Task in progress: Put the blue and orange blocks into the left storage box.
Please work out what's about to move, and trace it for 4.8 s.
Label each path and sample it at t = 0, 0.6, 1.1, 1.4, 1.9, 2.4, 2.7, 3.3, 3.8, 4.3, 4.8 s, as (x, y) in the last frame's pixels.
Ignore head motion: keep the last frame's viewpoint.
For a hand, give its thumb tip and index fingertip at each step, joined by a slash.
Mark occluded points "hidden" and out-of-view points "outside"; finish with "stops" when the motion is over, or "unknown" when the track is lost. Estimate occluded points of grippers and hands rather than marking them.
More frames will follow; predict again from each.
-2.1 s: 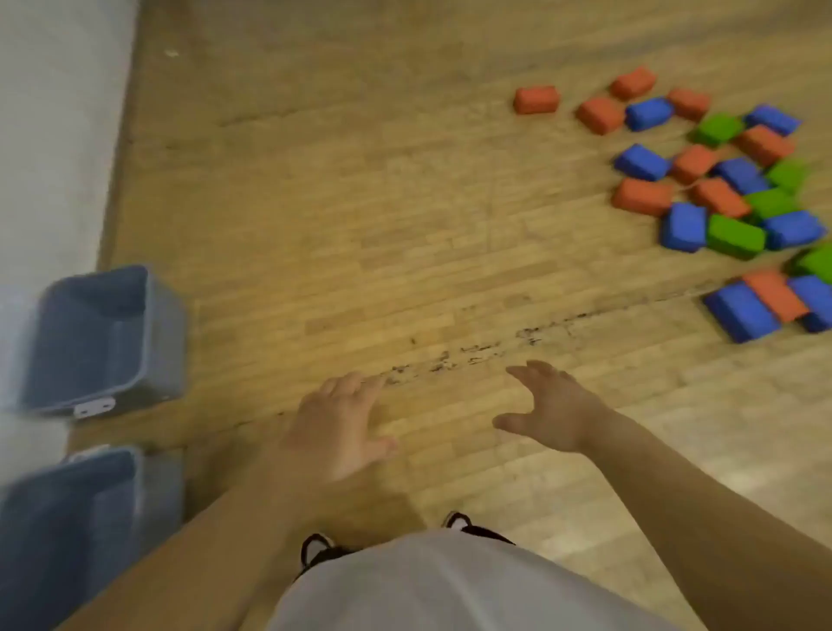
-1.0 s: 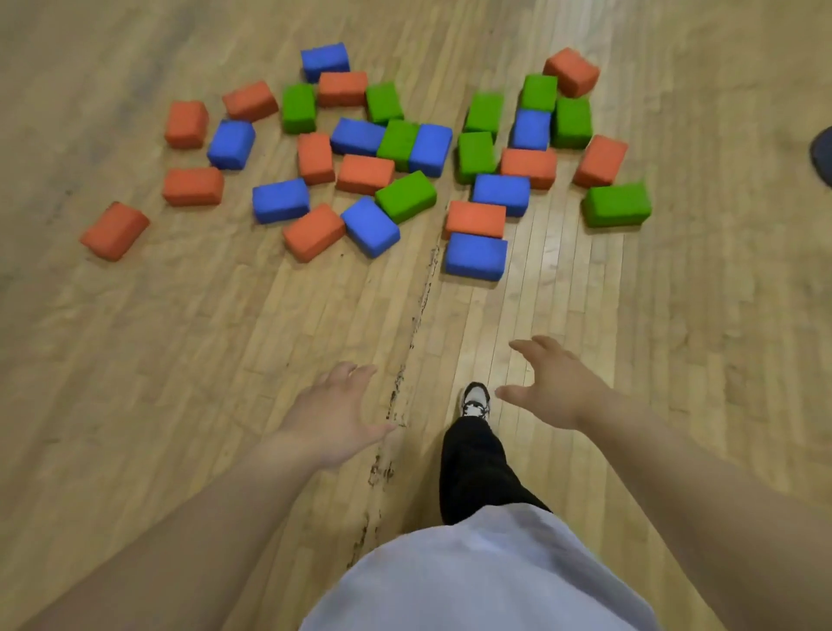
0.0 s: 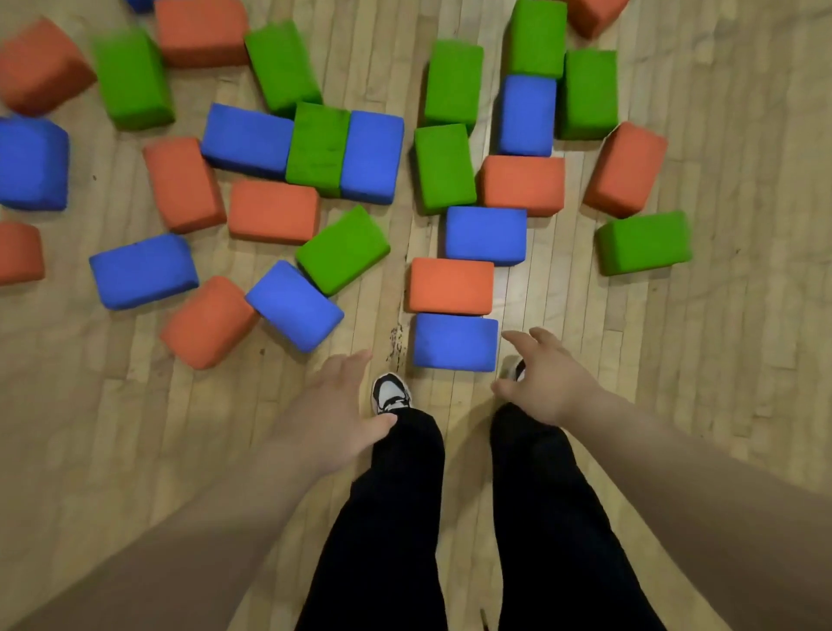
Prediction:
blue foam block: (455, 342) (453, 343) (423, 341) (389, 320) (387, 331) (325, 387) (286, 542) outside outside outside outside
orange foam block: (451, 286) (451, 286) (451, 286) (451, 286) (457, 305) (398, 340) (356, 414) outside outside outside outside
left hand: (392, 415)/(367, 348) (437, 353)/(411, 329) (403, 351)/(381, 319) (388, 325)/(369, 296) (387, 341)/(369, 311) (329, 405)/(285, 367) (296, 581)/(190, 554) outside outside outside outside
right hand: (494, 384)/(509, 331) (476, 341)/(485, 315) (453, 335)/(461, 303) (426, 289)/(410, 252) (431, 305)/(414, 269) (396, 349)/(377, 303) (387, 445)/(304, 370) outside unknown

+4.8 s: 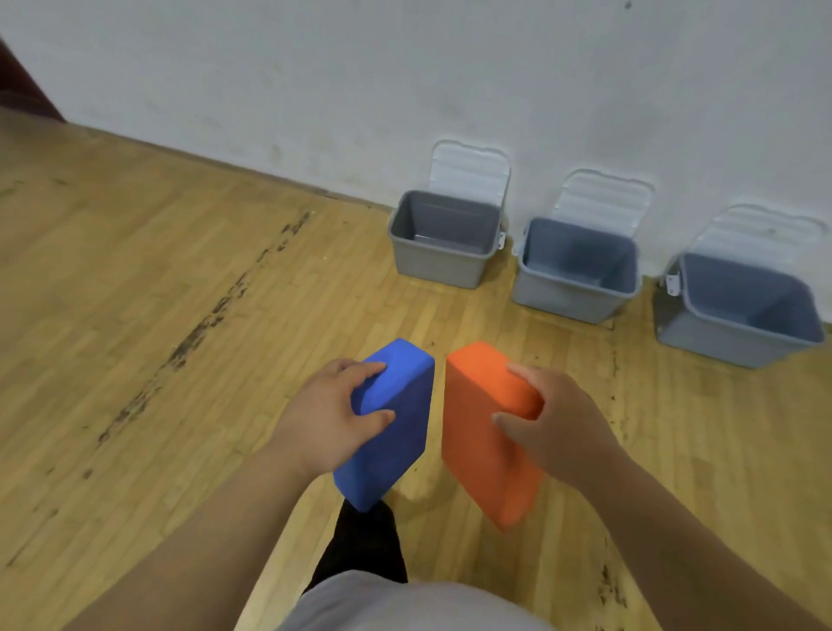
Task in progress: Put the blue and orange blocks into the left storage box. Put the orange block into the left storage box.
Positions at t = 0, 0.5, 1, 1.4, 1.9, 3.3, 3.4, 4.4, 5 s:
blue foam block: (387, 422) (372, 220) (416, 147) (432, 119) (436, 145) (450, 246) (452, 234) hidden hidden
orange foam block: (493, 432) (464, 284) (484, 222) (487, 199) (482, 224) (479, 300) (475, 299) (475, 299) hidden
left hand: (390, 409)/(382, 361) (375, 215)/(378, 192) (417, 148)/(417, 134) (431, 122)/(430, 111) (435, 145)/(436, 143) (451, 248)/(448, 237) (447, 238)/(445, 228) (471, 142)/(500, 140) (501, 307)/(555, 325)
right hand: (495, 414)/(511, 357) (453, 225)/(468, 204) (486, 154)/(499, 145) (487, 127)/(496, 120) (477, 153)/(489, 149) (464, 239)/(476, 227) (465, 231)/(478, 221) (478, 177)/(512, 191) (460, 350)/(470, 410)

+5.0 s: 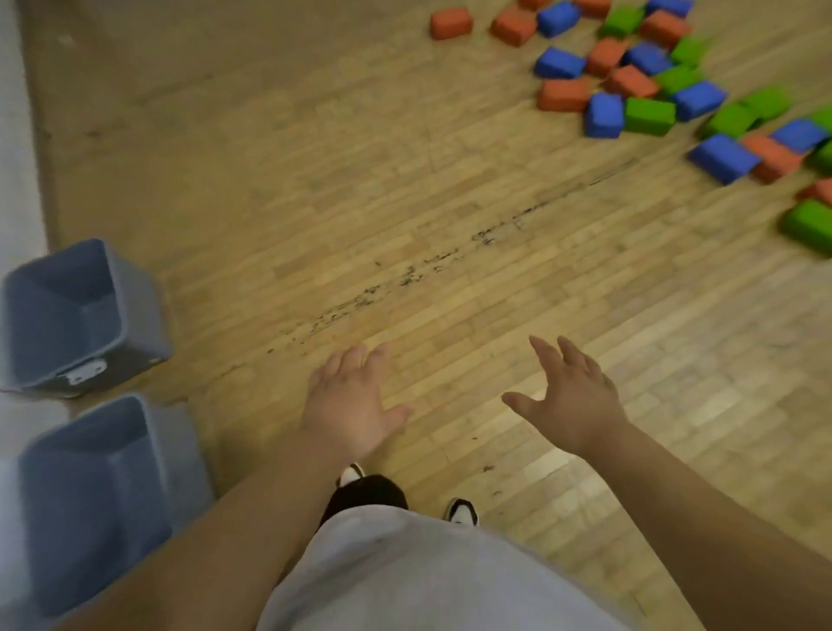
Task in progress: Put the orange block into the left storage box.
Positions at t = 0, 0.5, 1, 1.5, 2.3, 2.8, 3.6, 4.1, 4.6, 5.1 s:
orange foam block: (451, 23) (451, 23) (451, 23) (451, 23) (451, 23) (451, 23) (451, 23) (450, 24) (454, 18) outside
orange foam block: (514, 26) (514, 26) (514, 26) (514, 26) (514, 26) (514, 26) (514, 26) (509, 30) (496, 24) outside
left hand: (417, 397)/(384, 336) (438, 199)/(426, 162) (484, 70)/(469, 45) outside outside outside outside (469, 18)/(458, 10) (471, 10)/(472, 7) outside
right hand: (504, 390)/(538, 333) (516, 196)/(553, 169) (549, 71)/(577, 52) outside outside outside outside (495, 18)/(500, 8) (487, 7)/(485, 4) outside

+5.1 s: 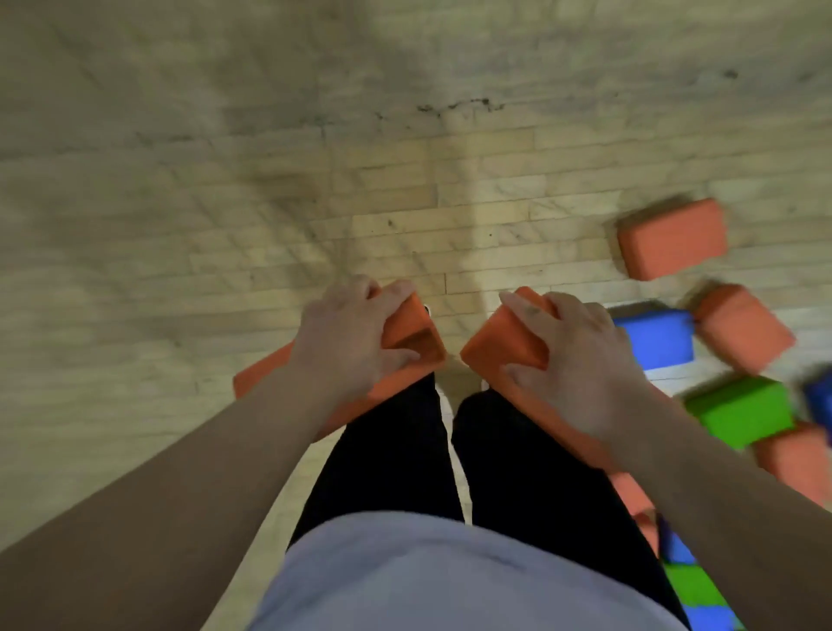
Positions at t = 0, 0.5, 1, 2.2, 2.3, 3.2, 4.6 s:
orange foam block: (345, 364) outside outside outside outside outside outside
orange foam block: (543, 380) (588, 546) outside outside outside outside outside
left hand: (422, 350)/(413, 277) outside outside outside outside outside outside
right hand: (504, 364)/(513, 286) outside/(460, 536) outside outside outside outside outside

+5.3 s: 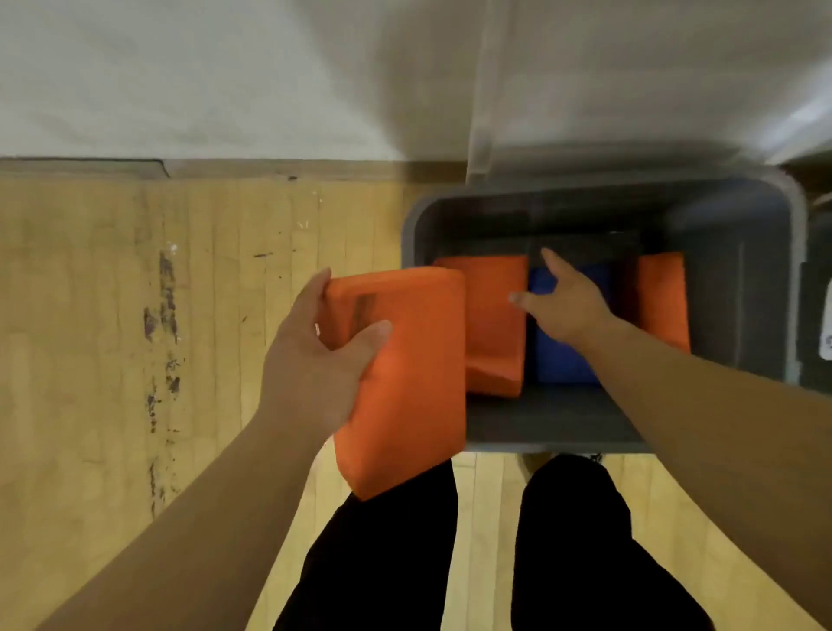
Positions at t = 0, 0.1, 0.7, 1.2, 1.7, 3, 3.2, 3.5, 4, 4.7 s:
orange foam block: (398, 375) (405, 359) (584, 313) (608, 311) outside hidden hidden hidden hidden hidden
orange foam block: (486, 323) (496, 290) (496, 290) (496, 290) (496, 290) hidden hidden hidden hidden hidden
left hand: (380, 315)/(320, 261) (383, 304)/(325, 254) (559, 283)/(516, 234) (569, 343)/(542, 283) outside/(561, 448) unknown
right hand: (508, 292)/(540, 248) (500, 292)/(524, 260) (613, 316)/(656, 259) (637, 346)/(661, 298) outside unknown

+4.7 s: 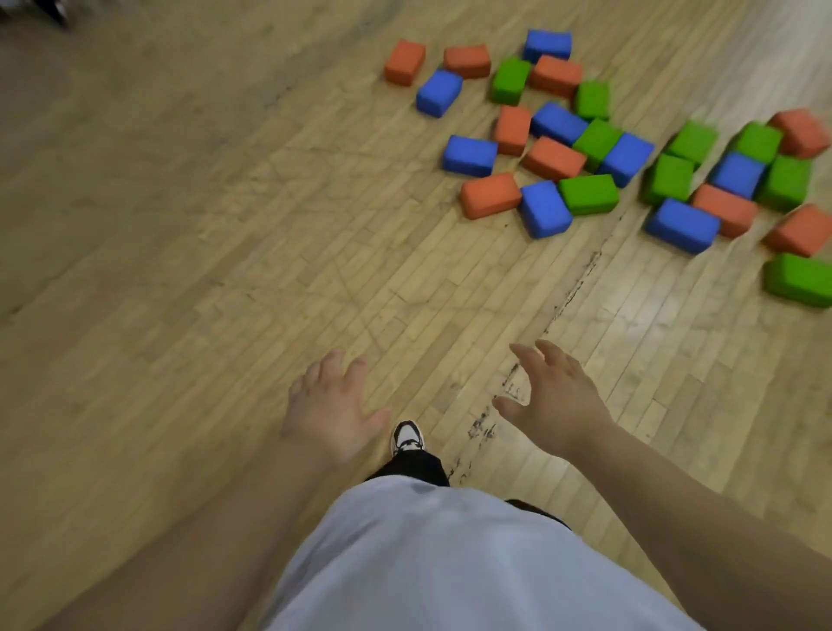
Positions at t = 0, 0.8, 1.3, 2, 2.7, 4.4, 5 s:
orange foam block: (404, 62) (404, 62) (404, 62) (404, 62) (404, 62) (416, 48) outside
orange foam block: (467, 60) (467, 60) (467, 60) (467, 60) (467, 60) (457, 50) outside
left hand: (390, 401)/(364, 351) (392, 95)/(370, 80) outside outside outside (415, 36)/(423, 30) outside
right hand: (495, 395)/(517, 340) (472, 89)/(483, 71) outside outside outside (441, 47)/(437, 43) outside

